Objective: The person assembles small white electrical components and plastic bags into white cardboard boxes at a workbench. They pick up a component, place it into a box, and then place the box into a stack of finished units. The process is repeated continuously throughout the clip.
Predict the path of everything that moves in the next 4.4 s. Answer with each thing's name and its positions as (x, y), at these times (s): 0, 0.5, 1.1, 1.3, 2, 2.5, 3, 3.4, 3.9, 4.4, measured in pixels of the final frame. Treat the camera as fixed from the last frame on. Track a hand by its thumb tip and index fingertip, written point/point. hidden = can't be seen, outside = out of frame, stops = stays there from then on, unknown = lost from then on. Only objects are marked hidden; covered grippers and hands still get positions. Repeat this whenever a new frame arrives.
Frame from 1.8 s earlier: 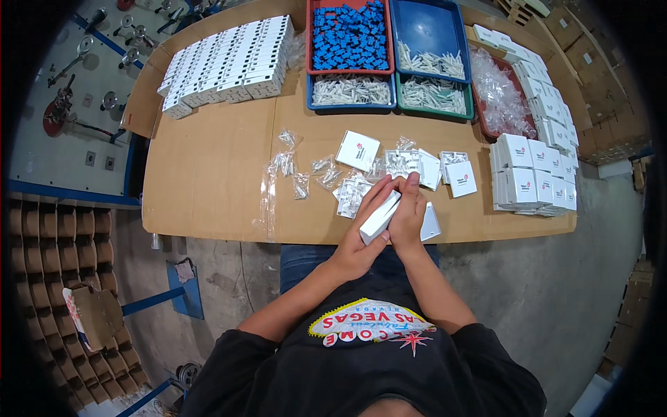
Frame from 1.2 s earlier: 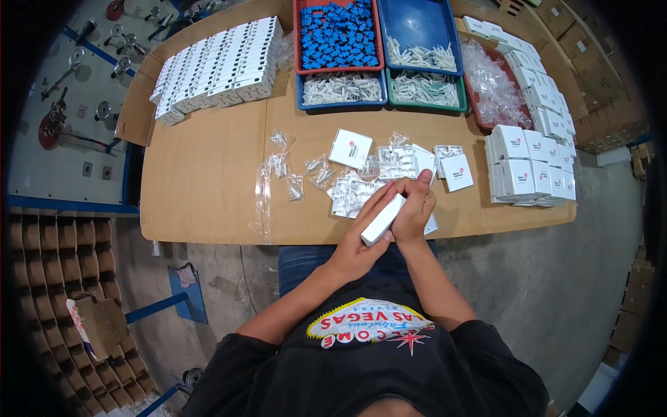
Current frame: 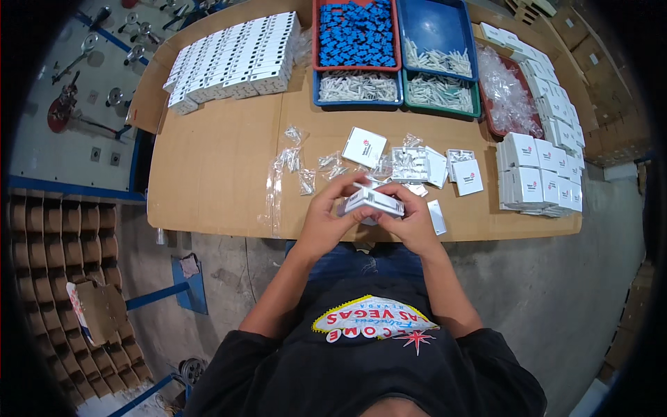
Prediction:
white plastic box with logo: (373, 203) (371, 208) (379, 202) (386, 204) (391, 208) (388, 233) (494, 175) (576, 131) (567, 128) (567, 109)
left hand: (368, 208)/(357, 173) (361, 213)/(363, 193) (363, 203)/(364, 191) (366, 199)/(367, 189) (381, 217)/(380, 197) (380, 221)/(381, 202) (380, 202)/(382, 187) (380, 214)/(385, 204) (379, 215)/(384, 205) (370, 210)/(372, 200)
right hand: (373, 217)/(375, 194) (377, 221)/(376, 198) (379, 215)/(380, 198) (381, 215)/(381, 199) (390, 220)/(394, 199) (388, 248)/(388, 195) (477, 197)/(494, 165) (567, 131)/(581, 131) (553, 130)/(568, 125) (498, 151)/(509, 133)

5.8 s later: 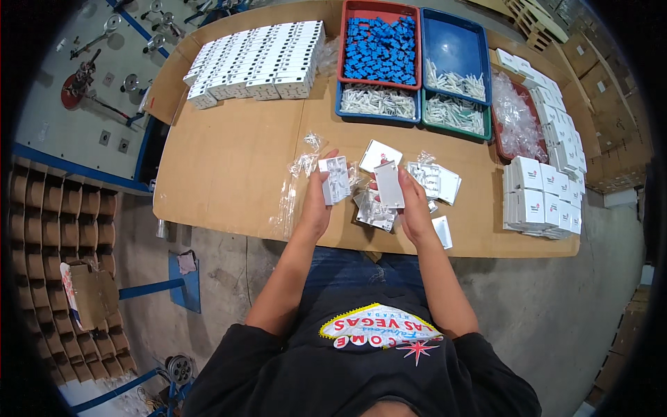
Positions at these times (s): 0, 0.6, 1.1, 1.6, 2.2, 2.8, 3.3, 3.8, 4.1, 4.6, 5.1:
white plastic box base: (335, 180) (350, 189) (353, 188) (349, 198) (367, 210) (516, 124) (565, 137) hidden hidden hidden hidden
white square lid with logo: (389, 185) (359, 192) (362, 190) (359, 202) (379, 212) (525, 117) (568, 129) hidden hidden hidden hidden
white plastic box base: (423, 179) (423, 179) (423, 179) (423, 179) (423, 179) (423, 179) (423, 179) (423, 179) (423, 182) (387, 170) (349, 188)
small clear bag of parts: hidden hidden hidden hidden hidden hidden hidden (424, 178) (424, 180) (387, 167) (346, 180)
left hand: (329, 171)/(336, 152) (334, 183)/(354, 160) (340, 188)/(356, 163) (360, 200)/(354, 172) (375, 209)/(374, 182) (396, 210)/(396, 185) (384, 220)/(388, 206) (364, 205)/(368, 196) (378, 213)/(382, 203) (363, 209)/(370, 205) (338, 195)/(344, 190)
right hand: (399, 171)/(383, 165) (352, 205)/(368, 172) (351, 209)/(368, 173) (384, 183)/(370, 174) (399, 179)/(391, 180) (517, 134)/(530, 123) (560, 134)/(569, 131) (533, 127)/(535, 115) (433, 201)/(434, 169) (396, 184)/(395, 168) (356, 202)/(358, 176)

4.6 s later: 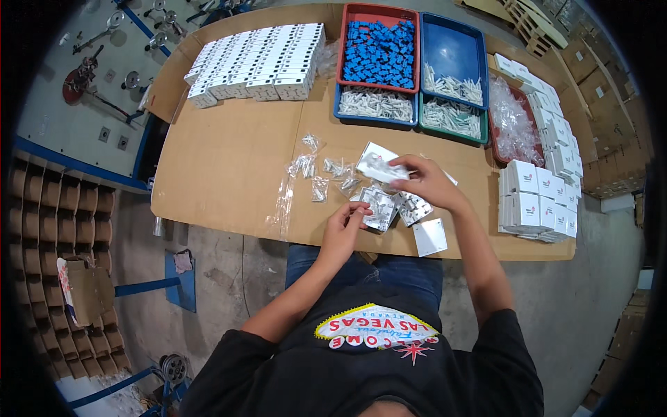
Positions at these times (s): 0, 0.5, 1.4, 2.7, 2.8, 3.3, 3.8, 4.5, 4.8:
white plastic box base: (384, 171) (345, 188) (311, 194) (356, 209) (356, 210) (359, 211) (356, 210) (344, 207) (346, 204)
white square lid with logo: (449, 180) (449, 180) (449, 180) (445, 184) (439, 184) (422, 190) (424, 191) (362, 207) (356, 207)
small clear bag of parts: (384, 168) (343, 181) (332, 176) (339, 170) stops
left hand: (359, 210)/(366, 206) (334, 196)/(341, 191) (312, 190)/(301, 176) (328, 186)/(363, 180) (327, 186)/(363, 181) (333, 187)/(365, 182) (329, 187)/(362, 182) (325, 193)/(353, 177) (327, 194)/(353, 178)
right hand: (392, 185)/(391, 170) (352, 203)/(355, 177) (342, 177)/(338, 173) (459, 184)/(434, 171) (455, 183)/(428, 170) (446, 182)/(413, 170) (444, 209)/(418, 179) (351, 227)/(375, 189) (348, 229)/(371, 189)

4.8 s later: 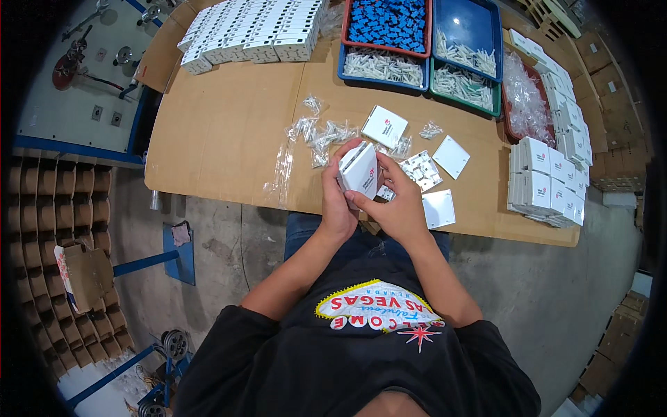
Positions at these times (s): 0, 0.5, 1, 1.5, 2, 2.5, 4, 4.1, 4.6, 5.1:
white plastic box base: (350, 170) (356, 167) (393, 188) (401, 176) (576, 122) (564, 84) hidden hidden hidden hidden
white square lid with logo: (361, 173) (365, 170) (399, 192) (403, 174) (578, 118) (566, 81) hidden hidden hidden hidden
white plastic box base: (420, 172) (420, 172) (420, 172) (420, 172) (420, 172) (420, 172) (422, 174) (421, 171) (433, 149) (414, 164)
white square lid with logo: (451, 157) (451, 157) (451, 157) (451, 157) (451, 157) (451, 157) (453, 159) (458, 155) (494, 162) (469, 154)
left hand: (330, 158)/(359, 141) (367, 178)/(361, 140) (402, 206)/(406, 162) (383, 164)/(393, 150) (396, 196)/(404, 189) (415, 203)/(420, 193) (426, 194)/(421, 155) (426, 192)/(420, 153) (436, 168)/(434, 134) (411, 153)/(405, 136)
right hand: (352, 197)/(377, 154) (360, 196)/(379, 154) (431, 150)/(401, 164) (402, 199)/(414, 159) (568, 122)/(585, 115) (560, 86)/(568, 76) (456, 168)/(466, 152) (459, 165)/(466, 155) (504, 163)/(485, 147) (493, 160)/(474, 131)

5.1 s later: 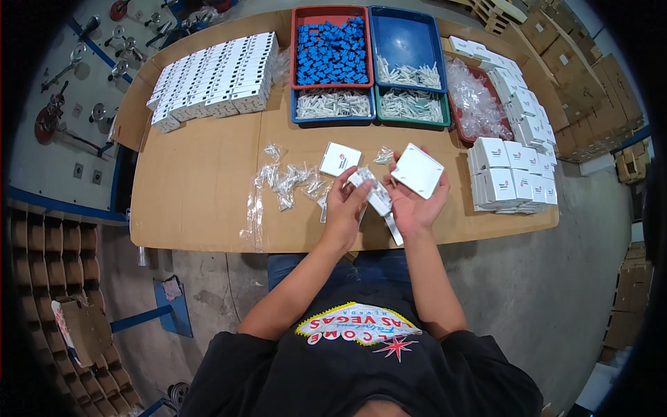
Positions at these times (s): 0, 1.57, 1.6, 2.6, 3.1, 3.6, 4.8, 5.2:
white plastic box base: (371, 191) (355, 199) (354, 198) (371, 206) (374, 193) (517, 86) (504, 78) hidden
white square lid with logo: (418, 171) (364, 202) (364, 202) (377, 210) (378, 191) (518, 80) (504, 72) hidden
left hand: (365, 182)/(359, 166) (365, 204)/(359, 170) (366, 204)/(360, 171) (377, 217)/(376, 190) (343, 192)/(364, 183) (386, 240)/(395, 225) (361, 222)/(365, 212) (332, 192)/(333, 186)
right hand: (445, 170)/(422, 147) (379, 176)/(373, 173) (379, 174)/(374, 170) (402, 171)/(382, 188) (373, 211)/(385, 186) (504, 85)/(516, 71) (497, 75)/(502, 71) (386, 183)/(389, 166)

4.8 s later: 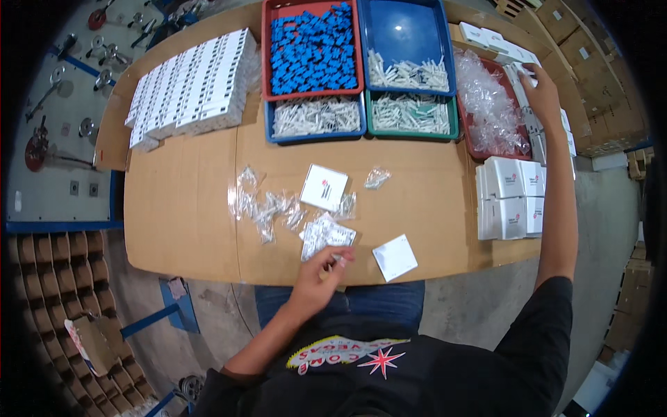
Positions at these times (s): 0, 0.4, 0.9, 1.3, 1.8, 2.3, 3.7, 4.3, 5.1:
white plastic box with logo: (323, 188) (323, 188) (313, 175) (314, 242) (316, 251) (316, 248) (345, 260) (555, 188) hidden
left hand: (344, 263)/(349, 250) (313, 228)/(314, 219) (280, 253)/(288, 239) (289, 226)/(324, 217) (292, 233)/(324, 226) (303, 244)/(321, 231) (331, 262)/(341, 250) (337, 264)/(347, 251) (328, 267)/(306, 226)
right hand: (519, 76)/(524, 70) (375, 216)/(379, 195) (315, 200)/(310, 155) (323, 270)/(317, 216) (319, 277)/(312, 237) (318, 276)/(310, 241) (340, 290)/(347, 258) (543, 184)/(558, 183) (396, 258)/(417, 242)

